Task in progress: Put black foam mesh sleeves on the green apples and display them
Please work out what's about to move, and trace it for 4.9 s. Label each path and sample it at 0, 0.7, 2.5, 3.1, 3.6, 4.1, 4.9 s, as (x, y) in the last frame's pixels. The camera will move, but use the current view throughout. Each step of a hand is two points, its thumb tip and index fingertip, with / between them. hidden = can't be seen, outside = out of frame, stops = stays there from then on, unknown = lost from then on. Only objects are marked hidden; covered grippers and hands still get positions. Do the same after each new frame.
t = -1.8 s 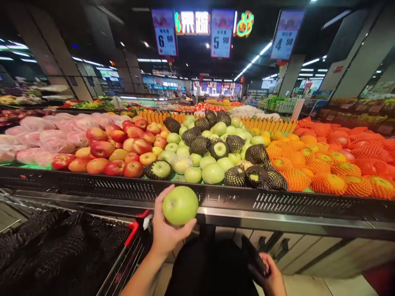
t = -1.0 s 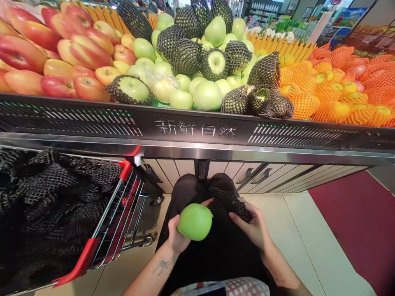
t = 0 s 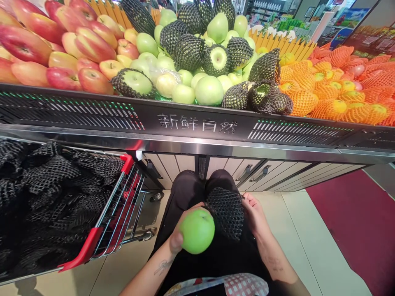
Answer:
green apple: (192, 209) (200, 201) (216, 214) (220, 210) (217, 212) (215, 209) (212, 211)
black foam mesh sleeve: (225, 212) (228, 206) (236, 222) (226, 222) (219, 212) (215, 209) (214, 211)
right hand: (237, 196)/(241, 204) (244, 207)/(237, 204) (232, 203)/(227, 202) (228, 201)/(220, 196) (227, 202)/(219, 201) (228, 200)/(226, 203) (228, 213)/(228, 209)

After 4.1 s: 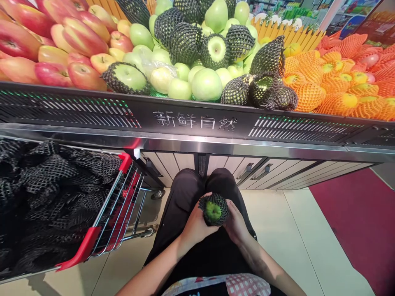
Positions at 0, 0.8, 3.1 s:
green apple: (214, 210) (210, 212) (131, 6)
black foam mesh sleeve: (214, 210) (212, 212) (131, 6)
left hand: (217, 222)/(212, 195) (211, 219)/(201, 202) (152, 25)/outside
right hand: (227, 201)/(225, 204) (226, 214)/(227, 210) unknown

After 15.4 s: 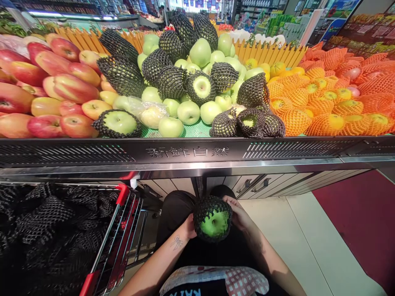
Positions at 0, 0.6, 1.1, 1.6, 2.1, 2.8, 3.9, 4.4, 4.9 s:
green apple: (214, 220) (219, 233) (219, 208) (219, 206) (214, 208) (213, 206) (191, 119) stops
black foam mesh sleeve: (213, 219) (217, 230) (217, 208) (219, 205) (218, 207) (215, 206) (192, 120) (195, 121) (195, 121)
right hand: (227, 201)/(224, 206) (219, 203)/(220, 205) (233, 205)/(222, 211) (233, 215)/(229, 201) (230, 214)/(235, 211) (221, 220)/(226, 192) (187, 134)/(197, 100) (177, 170)/(176, 150) (197, 207)/(194, 201)

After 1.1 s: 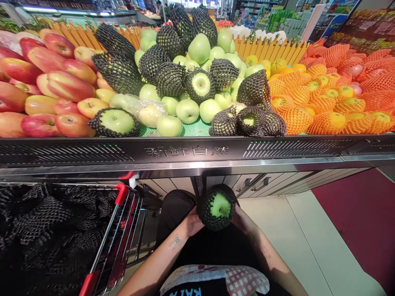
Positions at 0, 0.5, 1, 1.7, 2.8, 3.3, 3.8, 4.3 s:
green apple: (218, 207) (219, 206) (214, 207) (213, 206) (190, 118) stops
black foam mesh sleeve: (217, 208) (219, 205) (218, 206) (215, 206) (191, 118) (194, 119) stops
black foam mesh sleeve: hidden hidden hidden hidden hidden hidden (67, 210) (196, 200)
left hand: (201, 218)/(210, 205) (207, 217)/(214, 197) (210, 211)/(212, 201) (210, 209)/(210, 197) (97, 212)/(96, 209) unknown
right hand: (233, 205)/(222, 210) (233, 214)/(229, 201) (230, 213)/(235, 211) (221, 220)/(226, 191) (186, 133)/(196, 98) (176, 170)/(174, 149) (197, 207)/(194, 201) (196, 200)/(198, 193)

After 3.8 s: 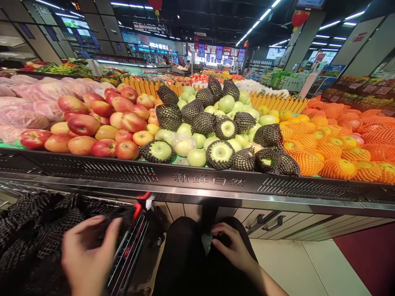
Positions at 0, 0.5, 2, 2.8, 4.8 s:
green apple: (196, 158) (196, 158) (196, 155) (228, 219) (232, 246)
black foam mesh sleeve: (111, 226) (217, 233) (245, 265) (227, 266) (242, 250)
left hand: (138, 222)/(114, 215) (205, 219)/(200, 221) (203, 161)/(190, 149) (236, 249)/(221, 200) (224, 237)/(228, 237)
right hand: (214, 241)/(210, 233) (219, 233)/(219, 225) (247, 265)/(246, 254) (230, 273)/(230, 264) (239, 233)/(230, 236)

